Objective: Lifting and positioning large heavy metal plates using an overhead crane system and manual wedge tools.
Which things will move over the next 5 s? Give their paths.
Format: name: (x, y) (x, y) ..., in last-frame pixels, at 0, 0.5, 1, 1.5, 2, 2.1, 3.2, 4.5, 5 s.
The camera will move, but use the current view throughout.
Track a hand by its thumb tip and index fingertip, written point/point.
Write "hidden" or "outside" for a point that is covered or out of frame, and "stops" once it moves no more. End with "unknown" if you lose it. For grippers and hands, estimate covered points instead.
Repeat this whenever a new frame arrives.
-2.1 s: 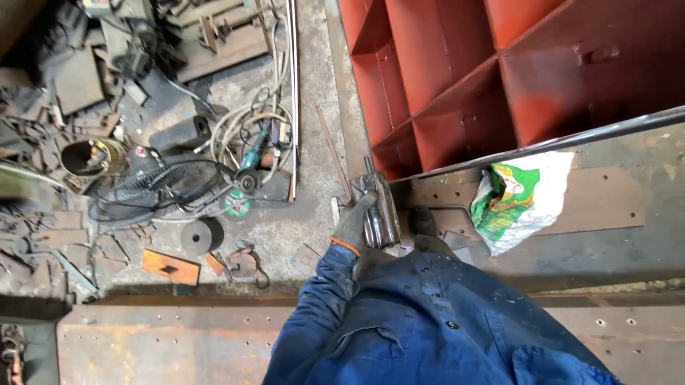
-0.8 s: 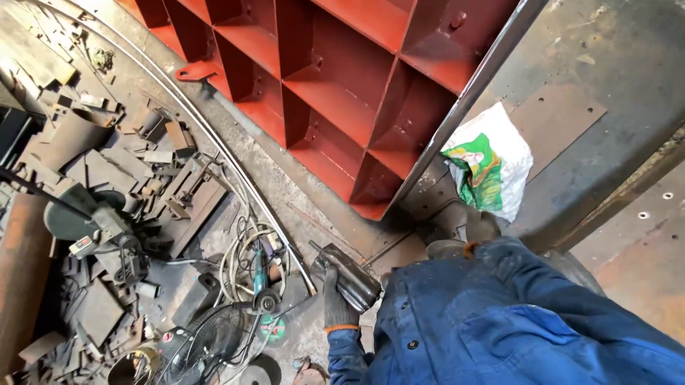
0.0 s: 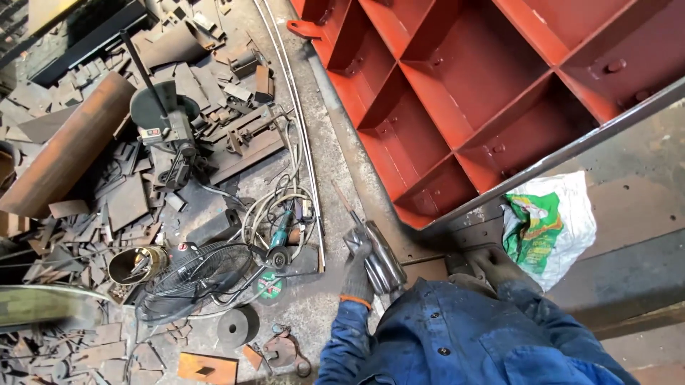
plastic-wrapped crane remote control: (377, 257) (379, 203) (400, 241) (402, 256) (405, 268) (408, 267) (480, 227) (479, 235) (508, 218)
left hand: (366, 245)/(370, 239) (380, 201)/(372, 183) (401, 232)/(396, 217) (407, 249)/(402, 233) (409, 260)/(404, 247) (411, 258)/(406, 245) (485, 216)/(474, 210) (487, 221)/(486, 218) (520, 203)/(521, 195)
right hand: (476, 254)/(485, 245) (395, 223)/(399, 194) (411, 251)/(410, 241) (415, 270)/(415, 257) (415, 280)/(418, 271) (418, 278)/(422, 271) (496, 234)/(492, 236) (487, 243)/(485, 249) (516, 227)/(515, 232)

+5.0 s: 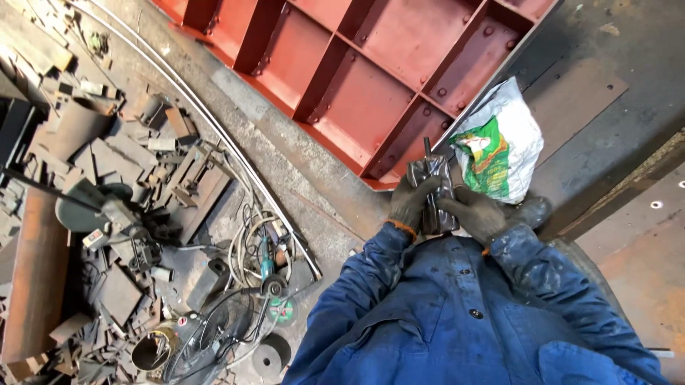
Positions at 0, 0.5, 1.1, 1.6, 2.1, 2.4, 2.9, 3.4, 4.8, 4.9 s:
plastic-wrapped crane remote control: (432, 195) (546, 153) outside outside outside outside outside outside outside outside
left hand: (436, 179)/(436, 166) (559, 137)/(548, 130) outside outside outside outside outside outside outside outside
right hand: (442, 202)/(447, 202) (561, 162)/(548, 165) outside outside outside outside outside outside outside outside

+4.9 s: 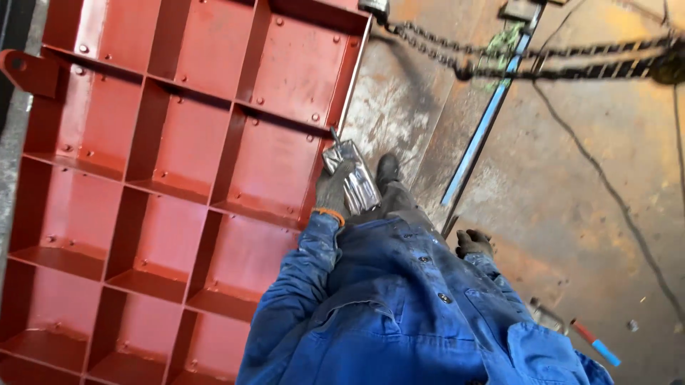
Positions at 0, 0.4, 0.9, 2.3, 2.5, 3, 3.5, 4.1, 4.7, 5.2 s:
plastic-wrapped crane remote control: (352, 178) (372, 106) (360, 66) (385, 55) (385, 57) (387, 63) (386, 58) (401, 50) (395, 69) (387, 59)
steel lifting chains with hooks: (503, 64) (503, 64) (468, 44) (416, 89) (418, 67) (410, 51) (450, 51) (477, 59) (451, 57) (440, 53)
left hand: (350, 164)/(349, 156) (367, 92)/(363, 91) (354, 60)/(350, 58) (383, 51)/(380, 56) (382, 53)/(379, 59) (381, 58)/(379, 68) (381, 50)/(381, 62) (393, 42)/(393, 48) (390, 62)/(389, 70) (381, 53)/(379, 61)
right hand: (458, 229)/(465, 231) (477, 90)/(489, 84) (446, 32)/(460, 19) (404, 62)/(403, 65) (402, 48)/(410, 44) (406, 55)/(413, 45) (420, 62)/(424, 61) (447, 78)/(452, 79) (440, 61)/(444, 65) (418, 72)/(416, 76)

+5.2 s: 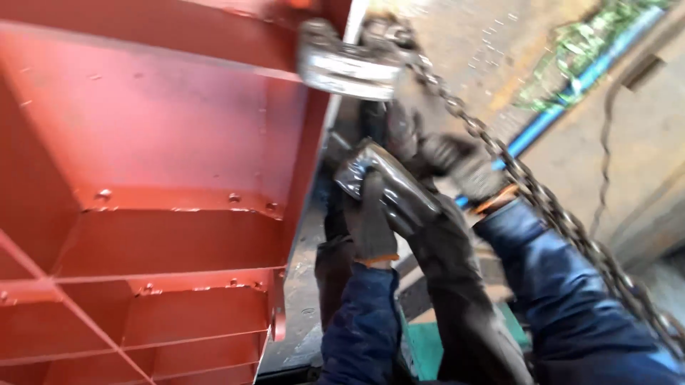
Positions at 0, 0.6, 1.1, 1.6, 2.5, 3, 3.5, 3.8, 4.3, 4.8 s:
plastic-wrapped crane remote control: (387, 188) (389, 181) (394, 178) (404, 192) (408, 188) (405, 188) (386, 178) (390, 195) (399, 180) (405, 175)
steel lifting chains with hooks: (514, 171) (498, 174) (517, 169) (460, 189) (415, 52) stops
silver plate lifting clamp: (349, 66) (349, 66) (349, 66) (349, 66) (366, 50) (365, 53) (350, 51) (356, 64) (361, 50) (358, 39)
left hand: (373, 176)/(364, 162) (379, 171)/(367, 157) (383, 167)/(371, 153) (399, 179)/(391, 165) (399, 172)/(390, 153) (396, 169)/(384, 150) (350, 152)/(355, 132) (354, 167)/(360, 149) (389, 167)/(377, 149) (393, 167)/(384, 154)
right hand: (444, 148)/(436, 145) (399, 97)/(399, 95) (457, 134)/(459, 121) (415, 40)/(419, 6) (373, 48)/(379, 10) (381, 93)/(401, 4) (370, 79)/outside (367, 59)/(372, 1) (393, 46)/(380, 25) (362, 75)/(389, 12)

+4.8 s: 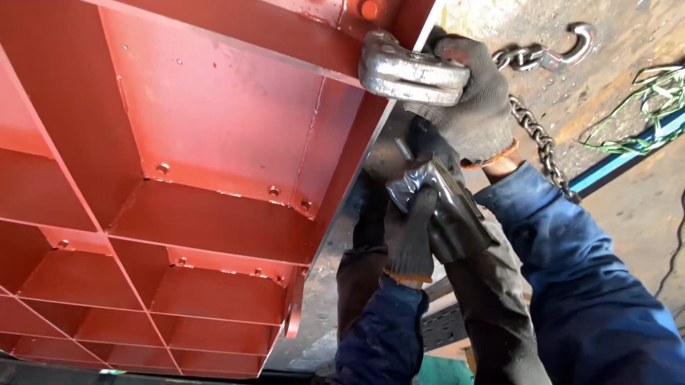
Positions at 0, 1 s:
plastic-wrapped crane remote control: (440, 211) (494, 251)
steel lifting chains with hooks: (537, 139) (591, 241)
silver plate lifting clamp: (412, 71) outside
left hand: (429, 201)/(422, 186) (477, 252)/(477, 226)
right hand: (411, 106)/(448, 47) (559, 269)/(569, 255)

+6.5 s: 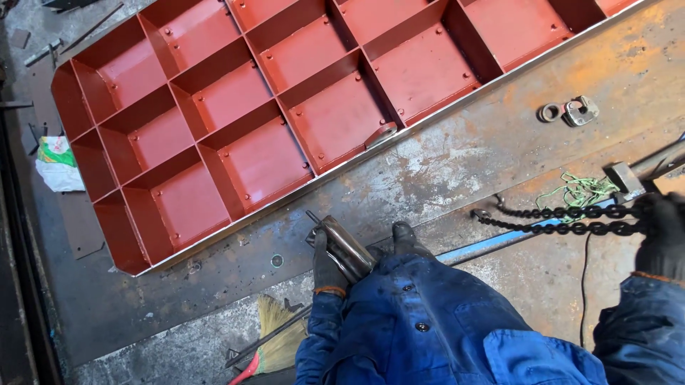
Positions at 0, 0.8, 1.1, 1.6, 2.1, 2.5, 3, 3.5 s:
plastic-wrapped crane remote control: (344, 247) (383, 222) (375, 220) (359, 226) (353, 228) (352, 229) (351, 227) (357, 225)
steel lifting chains with hooks: (583, 220) (589, 240) (593, 223) (606, 199) (613, 174) (582, 208) (575, 243) (596, 251)
left hand: (319, 233)/(332, 228) (368, 201)/(377, 202) (359, 200)/(369, 201) (341, 207)/(350, 206) (336, 210)/(345, 207) (334, 211)/(344, 209) (334, 210)/(346, 209) (340, 205)/(350, 203)
right hand: (663, 214)/(667, 204) (563, 235)/(571, 220) (579, 221)/(588, 207) (633, 193)/(638, 185) (644, 169)/(662, 151) (579, 200)/(581, 191) (538, 237)/(544, 225) (564, 242)/(565, 232)

